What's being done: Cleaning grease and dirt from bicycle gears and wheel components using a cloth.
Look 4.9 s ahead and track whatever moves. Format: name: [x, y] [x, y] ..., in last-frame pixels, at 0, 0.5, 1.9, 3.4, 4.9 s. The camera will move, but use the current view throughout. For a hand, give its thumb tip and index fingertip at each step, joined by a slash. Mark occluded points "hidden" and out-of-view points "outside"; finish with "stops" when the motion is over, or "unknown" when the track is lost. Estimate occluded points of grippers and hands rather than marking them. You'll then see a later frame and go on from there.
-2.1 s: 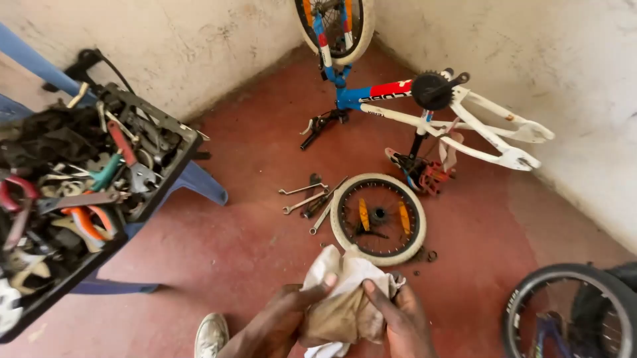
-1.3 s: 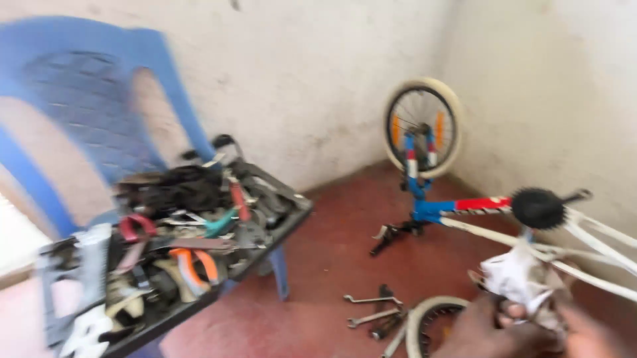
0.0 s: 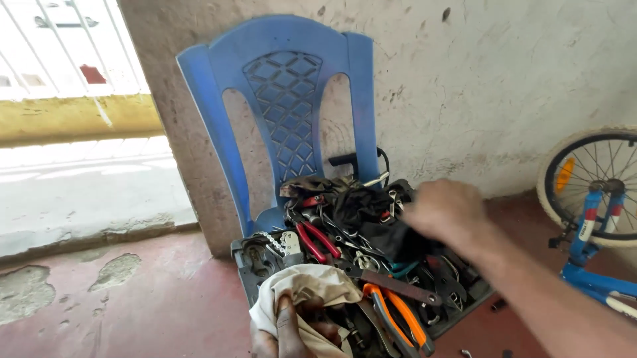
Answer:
stained white cloth: [304, 298] [323, 291] [326, 288] outside outside
black rag: [373, 219] hidden [281, 216] hidden hidden
left hand: [284, 301]/[288, 284] [313, 293]/[316, 280] [318, 280]/[322, 279] outside outside
right hand: [404, 205]/[423, 213] [372, 212]/[377, 200] [362, 216]/[365, 214] outside outside

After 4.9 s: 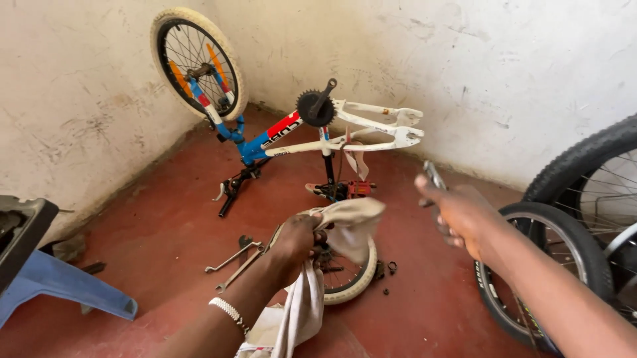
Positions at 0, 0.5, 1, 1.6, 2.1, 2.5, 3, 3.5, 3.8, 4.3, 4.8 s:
stained white cloth: [307, 278] [303, 291] [301, 292] [301, 292] [301, 291] [302, 298] [297, 303] [304, 293] [304, 295] [304, 282] [302, 286]
cutters with black and silver handles: [436, 182] [358, 238] [346, 242] [348, 249] [348, 245] [345, 247] [352, 252] [357, 253] [355, 250] [353, 237] [357, 244]
left hand: [321, 213]/[324, 225] [334, 205]/[338, 216] [336, 201]/[335, 218] [332, 203]/[333, 216] [329, 199]/[327, 213] [332, 205]/[327, 212] [334, 209]/[327, 203] [333, 208]/[329, 210] [333, 206]/[330, 214] [334, 202]/[328, 198] [334, 205]/[316, 203]
right hand: [418, 175]/[426, 206] [353, 256]/[361, 258] [351, 264]/[355, 255] [326, 252]/[341, 245] [330, 251]/[350, 265] [335, 251]/[349, 262] [335, 241]/[341, 250] [336, 243]/[341, 255] [333, 245]/[350, 258] [342, 244]/[349, 255] [332, 245]/[350, 243]

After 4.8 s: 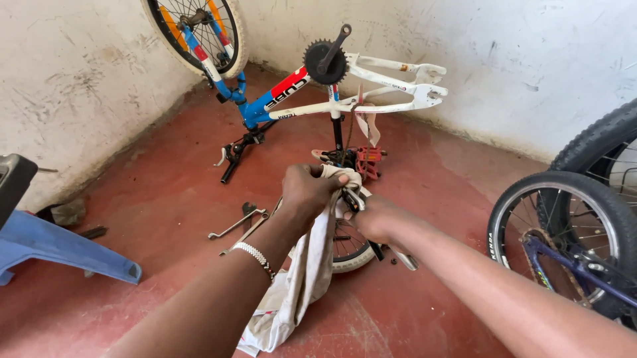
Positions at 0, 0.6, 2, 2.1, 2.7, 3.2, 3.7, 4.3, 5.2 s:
left hand: [347, 177]/[326, 175] [351, 182]/[338, 177] [337, 180]/[334, 187] [337, 177]/[333, 185] [351, 177]/[341, 170] [349, 176]/[345, 170] [347, 181]/[341, 174] stops
right hand: [343, 221]/[361, 220] [355, 215]/[364, 227] [351, 218]/[362, 218] [354, 216]/[362, 219] [358, 214]/[359, 221] [358, 210]/[362, 204] [362, 216]/[345, 201] [355, 216]/[361, 224] [362, 221]/[368, 220]

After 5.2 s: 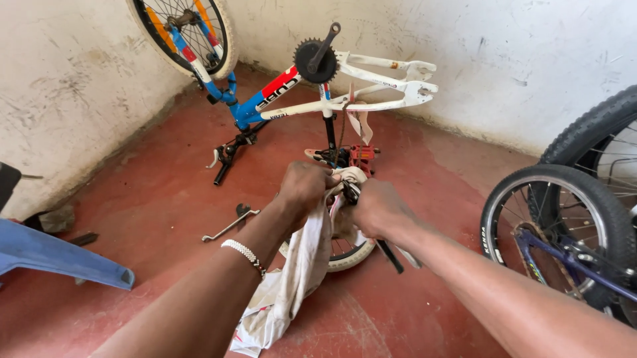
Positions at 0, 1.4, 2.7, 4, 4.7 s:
cutters with black and silver handles: [372, 227] [371, 229] [377, 233] [366, 213] [368, 221]
left hand: [332, 180]/[331, 172] [347, 175]/[344, 167] [343, 178]/[346, 174] [330, 165]/[328, 164] [335, 167]/[331, 170]
right hand: [355, 218]/[361, 217] [342, 214]/[346, 215] [347, 225]/[355, 218] [341, 201]/[350, 190] [347, 207]/[350, 208]

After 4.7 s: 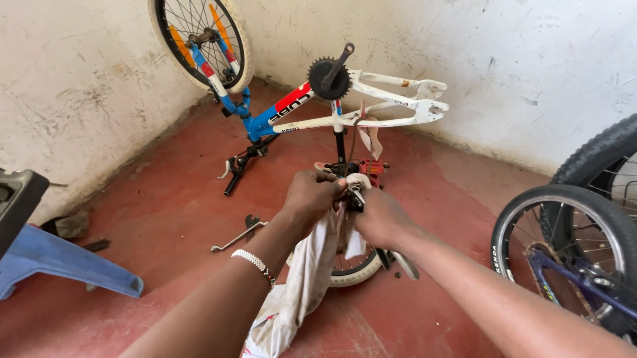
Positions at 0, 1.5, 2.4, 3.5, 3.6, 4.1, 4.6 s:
left hand: [344, 180]/[340, 182] [352, 176]/[345, 177] [350, 180]/[352, 183] [357, 184]/[362, 177] [355, 184]/[362, 178] [353, 178]/[361, 177] [350, 182]/[357, 180]

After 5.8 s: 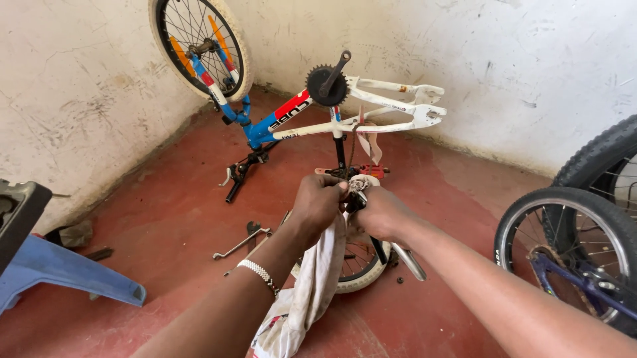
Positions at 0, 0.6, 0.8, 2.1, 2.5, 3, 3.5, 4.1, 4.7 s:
stained white cloth: [314, 273] [311, 272] [312, 273] [309, 271] [310, 268] [307, 280] [309, 268] [276, 214] outside
cutters with black and silver handles: [378, 236] [374, 238] [379, 239] [382, 240] [375, 236] [385, 233] [423, 245] [297, 231] outside
small scrap of white cloth: hidden hidden hidden hidden hidden [398, 172] [388, 244] [349, 273] [349, 273]
left hand: [344, 184]/[347, 185] [349, 185]/[353, 181] [351, 185]/[360, 182] [345, 184]/[365, 180] [335, 180]/[352, 179] [360, 192]/[372, 182] [325, 145]/[341, 152] [206, 143]/[211, 131] outside
right hand: [350, 226]/[354, 223] [347, 221]/[351, 215] [350, 227]/[360, 219] [348, 212]/[358, 223] [342, 206]/[349, 222] [363, 195]/[378, 185] [372, 220]/[401, 226] [259, 194]/[261, 204] outside

